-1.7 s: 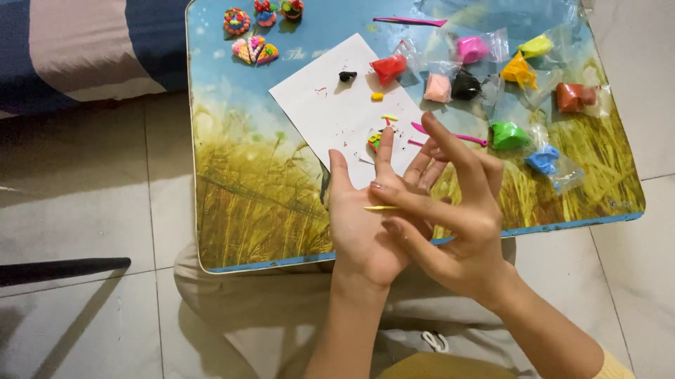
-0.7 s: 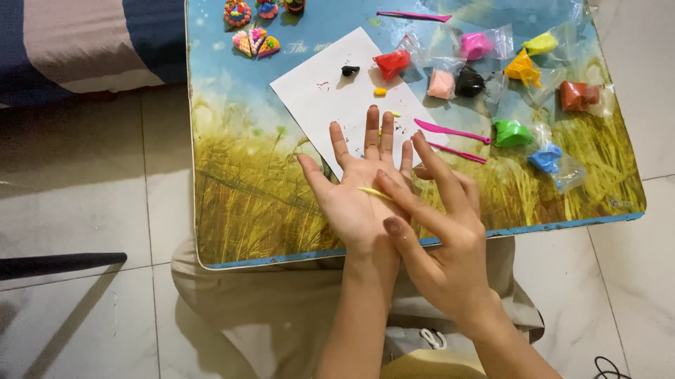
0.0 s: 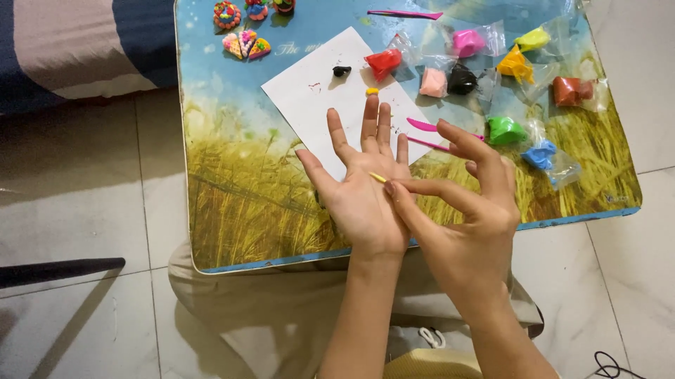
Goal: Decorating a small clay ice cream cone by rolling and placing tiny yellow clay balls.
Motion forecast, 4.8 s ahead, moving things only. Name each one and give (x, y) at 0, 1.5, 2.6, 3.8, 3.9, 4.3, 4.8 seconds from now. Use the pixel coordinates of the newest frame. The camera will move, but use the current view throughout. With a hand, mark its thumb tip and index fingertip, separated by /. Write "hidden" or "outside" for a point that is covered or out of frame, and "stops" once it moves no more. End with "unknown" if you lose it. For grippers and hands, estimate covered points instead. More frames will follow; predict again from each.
thin yellow clay strip: (379, 178) hidden (386, 175) (407, 181) (406, 180) (432, 149) (383, 146)
left hand: (301, 154)/(334, 103) (305, 158)/(348, 112) (316, 149)/(365, 108) (331, 147)/(386, 98) (331, 150)/(386, 104) (334, 142)/(329, 106) (377, 173)/(354, 135)
right hand: (391, 194)/(397, 184) (403, 253)/(384, 165) (417, 236)/(392, 156) (414, 201)/(424, 174) (416, 200)/(421, 182) (438, 158)/(448, 147) (394, 154)/(394, 142)

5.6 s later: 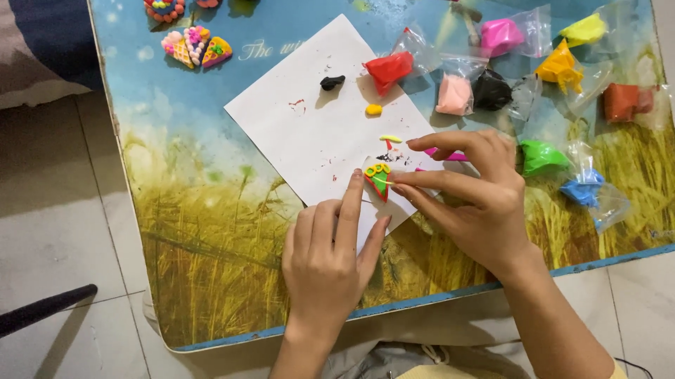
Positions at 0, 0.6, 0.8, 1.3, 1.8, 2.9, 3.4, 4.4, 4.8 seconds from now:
thin yellow clay strip: (384, 181) (381, 184) (380, 185) (384, 186) (386, 185) (396, 191) (390, 187) stops
left hand: (382, 213)/(355, 172) (382, 214)/(357, 174) (383, 214)/(357, 175) (383, 218)/(369, 179) (382, 216)/(370, 184) (381, 219)/(380, 183) stops

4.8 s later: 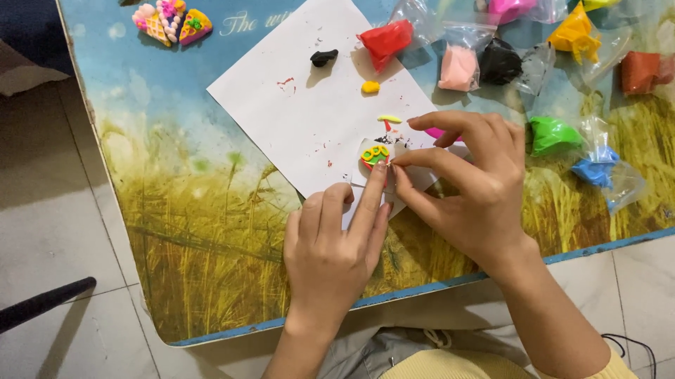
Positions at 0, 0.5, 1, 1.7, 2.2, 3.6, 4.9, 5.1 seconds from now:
thin yellow clay strip: (390, 164) hidden hidden (418, 229) (425, 252) (446, 279) (414, 289) (417, 286)
left hand: (379, 201)/(378, 164) (393, 204)/(369, 154) (403, 199)/(397, 156) (420, 249)/(397, 208) (409, 257)/(392, 217) (439, 296)/(414, 226) (277, 210)/(332, 142) (276, 204)/(327, 142)
right hand: (398, 164)/(397, 157) (419, 178)/(418, 167) (439, 181)/(441, 170) (423, 230)/(429, 218) (425, 251)/(438, 244) (455, 282)/(467, 278) (422, 358)/(421, 289) (427, 358)/(426, 289)

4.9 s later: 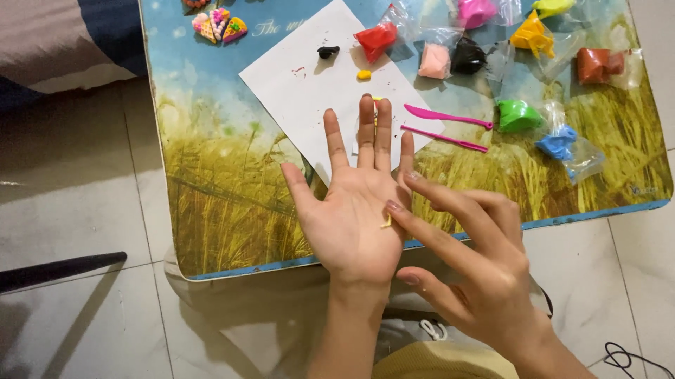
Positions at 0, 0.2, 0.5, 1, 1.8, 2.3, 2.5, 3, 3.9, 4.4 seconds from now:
thin yellow clay strip: (387, 222) (390, 220) (392, 218) (363, 195) (361, 204) hidden hidden hidden hidden hidden
left hand: (285, 161)/(329, 109) (285, 156)/(326, 110) (277, 162)/(320, 105) (277, 173)/(317, 106) (280, 169)/(321, 104) (263, 211)/(266, 125) (257, 224)/(260, 134) (267, 203)/(301, 127) (293, 177)/(344, 118) (299, 170)/(356, 113)
right hand: (389, 272)/(390, 215) (393, 271)/(394, 216) (393, 250)/(392, 208) (368, 207)/(363, 186) (367, 218)/(347, 191) (380, 285)/(355, 202) (385, 298)/(352, 204) (394, 270)/(366, 187) (391, 258)/(377, 184) (401, 289)/(373, 201)

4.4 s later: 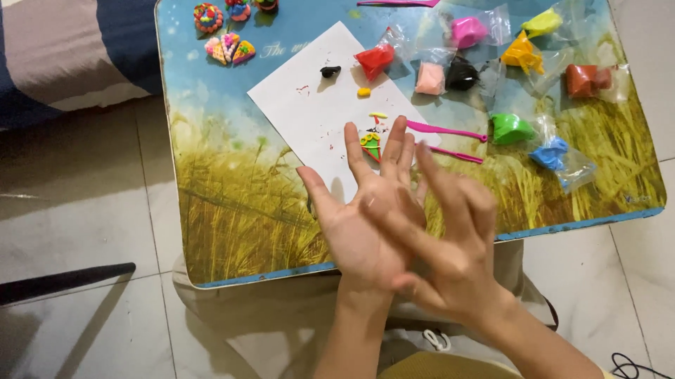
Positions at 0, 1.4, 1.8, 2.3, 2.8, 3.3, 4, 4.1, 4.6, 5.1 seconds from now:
thin yellow clay strip: hidden (381, 201) (407, 159) (377, 152) (376, 156) (377, 158) stops
left hand: (300, 172)/(353, 119) (312, 173)/(363, 122) (298, 172)/(324, 128) (366, 183)/(356, 151) (370, 186)/(361, 155) (371, 187)/(365, 160) (375, 190)/(369, 160) stops
right hand: (395, 279)/(369, 199) (389, 214)/(392, 195) (411, 169)/(417, 154) (389, 157)/(387, 145) (388, 163)/(385, 148) (387, 163)/(384, 148) (386, 164)/(384, 152) stops

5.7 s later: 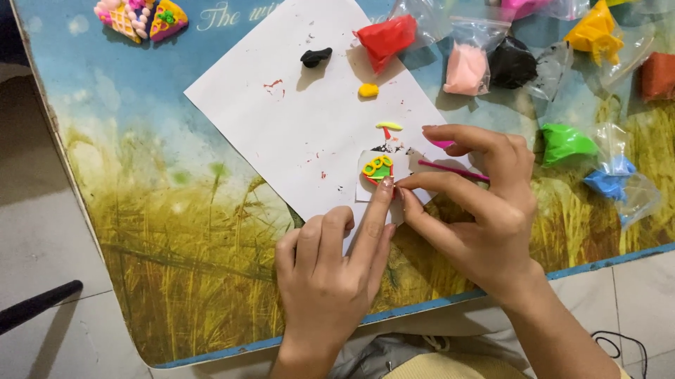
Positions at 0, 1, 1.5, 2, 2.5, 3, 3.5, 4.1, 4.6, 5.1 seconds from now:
thin yellow clay strip: (395, 186) (397, 276) (399, 348) (422, 348) (442, 347) (409, 338) (421, 353) (399, 325) outside outside
left hand: (385, 222)/(382, 183) (280, 269)/(339, 152) (268, 309)/(347, 170) (309, 317)/(392, 195) (331, 330)/(430, 192) (292, 261)/(383, 178) (290, 259)/(376, 170) (258, 246)/(332, 162) (256, 342)/(315, 194) outside/(344, 218)
right hand: (403, 194)/(403, 181) (383, 312)/(396, 293) (398, 376)/(411, 348) (426, 351)/(445, 315) (441, 323)/(452, 255) (417, 347)/(445, 312) (419, 363)/(432, 263) (405, 349)/(434, 285) (445, 321)/(568, 358) (449, 295)/(485, 333)

